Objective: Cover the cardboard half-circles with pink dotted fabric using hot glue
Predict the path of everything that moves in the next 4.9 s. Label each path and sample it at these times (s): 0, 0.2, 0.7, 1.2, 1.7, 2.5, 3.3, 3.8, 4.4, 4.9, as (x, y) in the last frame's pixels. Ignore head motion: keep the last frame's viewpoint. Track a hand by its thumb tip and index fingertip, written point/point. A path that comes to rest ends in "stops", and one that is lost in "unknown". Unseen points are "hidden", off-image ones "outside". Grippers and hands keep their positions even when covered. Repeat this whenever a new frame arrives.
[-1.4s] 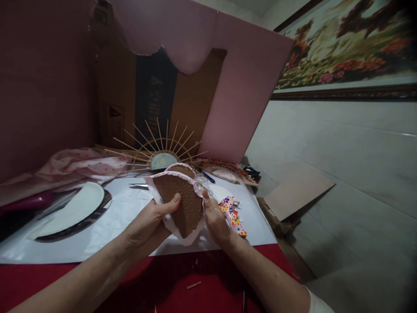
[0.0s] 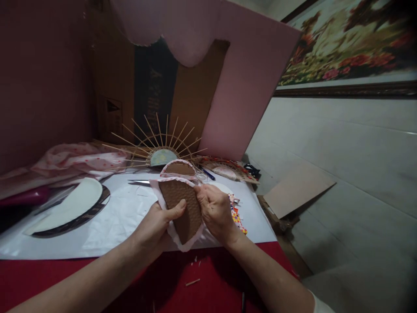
cardboard half-circle with pink dotted fabric: (181, 209) (180, 208) (174, 197) (171, 193) (170, 194) (168, 190) (162, 185) (163, 185) (165, 188) (160, 188)
left hand: (192, 203)/(190, 196) (191, 202)/(190, 194) (176, 189)/(184, 181) (173, 186)/(182, 180) (175, 191)/(180, 184) (171, 187)/(178, 177) (165, 179)/(173, 169) (167, 180)/(175, 171) (170, 184)/(178, 175) (165, 183)/(171, 174)
right hand: (196, 187)/(193, 203) (200, 188)/(193, 206) (195, 187)/(183, 200) (192, 191)/(180, 210) (194, 195)/(187, 211) (202, 185)/(190, 214) (194, 188)/(183, 196) unknown

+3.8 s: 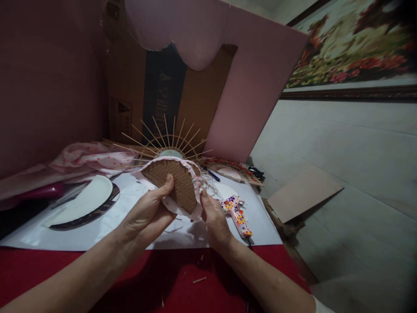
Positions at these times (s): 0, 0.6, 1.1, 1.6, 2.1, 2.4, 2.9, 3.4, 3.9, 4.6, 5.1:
cardboard half-circle with pink dotted fabric: (172, 183) (174, 187) (169, 187) (167, 182) (166, 183) (169, 186) (169, 183) (192, 201) (197, 214) (212, 176) (168, 140)
left hand: (177, 179)/(184, 171) (179, 183)/(187, 174) (174, 181)/(180, 173) (170, 176)/(179, 174) (172, 180)/(178, 174) (176, 183)/(180, 177) (177, 180)/(181, 177) (203, 207)/(204, 203) (208, 219)/(210, 217) (185, 193)/(190, 153) (197, 145)/(170, 116)

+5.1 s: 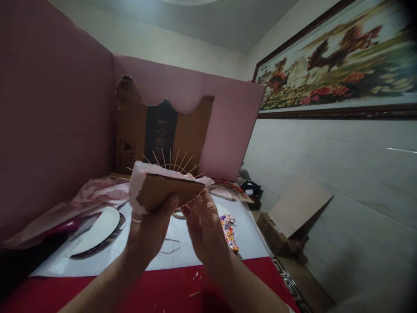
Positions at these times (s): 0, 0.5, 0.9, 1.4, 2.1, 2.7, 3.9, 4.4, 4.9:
cardboard half-circle with pink dotted fabric: (167, 190) (163, 193) (171, 193) (174, 190) (180, 195) (182, 195) (182, 210) (178, 217) (177, 216)
floral hot glue gun: (229, 231) (229, 231) (229, 231) (229, 231) (229, 231) (229, 231) (234, 228) (200, 227) (201, 227)
left hand: (182, 193)/(168, 172) (164, 194)/(159, 171) (171, 193)/(171, 179) (175, 189)/(172, 176) (174, 199)/(175, 181) (182, 195)/(178, 180) (184, 215)/(184, 209) (188, 223)/(190, 212) (188, 223)/(190, 216)
right hand: (195, 196)/(196, 192) (196, 208)/(198, 207) (198, 200)/(200, 209) (191, 203)/(199, 206) (198, 202)/(195, 201) (197, 200)/(196, 203) (219, 233)/(213, 233) (189, 237)/(190, 238) (188, 240)/(190, 241)

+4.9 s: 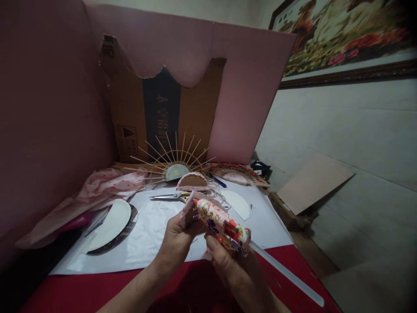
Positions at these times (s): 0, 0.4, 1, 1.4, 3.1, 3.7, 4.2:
right hand: (209, 242)/(210, 238) (207, 245)/(210, 240) (207, 240)/(207, 232) (209, 243)/(209, 233) (208, 239)/(207, 229) (205, 235)/(201, 238) (209, 238)/(210, 232)

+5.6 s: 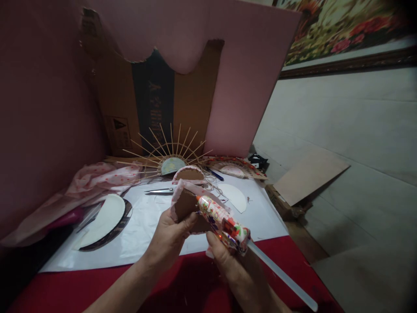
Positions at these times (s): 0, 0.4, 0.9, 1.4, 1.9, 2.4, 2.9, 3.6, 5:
floral hot glue gun: (223, 223) (226, 225) (223, 223) (225, 225) (227, 226) (229, 226) (227, 226) (226, 225) (231, 227)
right hand: (211, 236)/(209, 230) (212, 241)/(210, 235) (212, 238)/(208, 227) (215, 241)/(213, 232) (216, 239)/(214, 236) (218, 242)/(216, 235) (215, 239)/(213, 237) (217, 242)/(213, 238) (219, 236)/(221, 251)

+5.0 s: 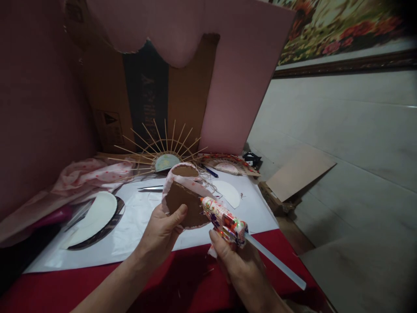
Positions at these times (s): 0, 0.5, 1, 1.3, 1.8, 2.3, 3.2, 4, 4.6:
left hand: (189, 202)/(191, 191) (187, 202)/(188, 188) (188, 202)/(189, 189) (189, 202)/(189, 188) (188, 201)/(185, 182) (189, 201)/(186, 182) (189, 201)/(186, 183) (188, 200)/(184, 181) (188, 200)/(184, 180)

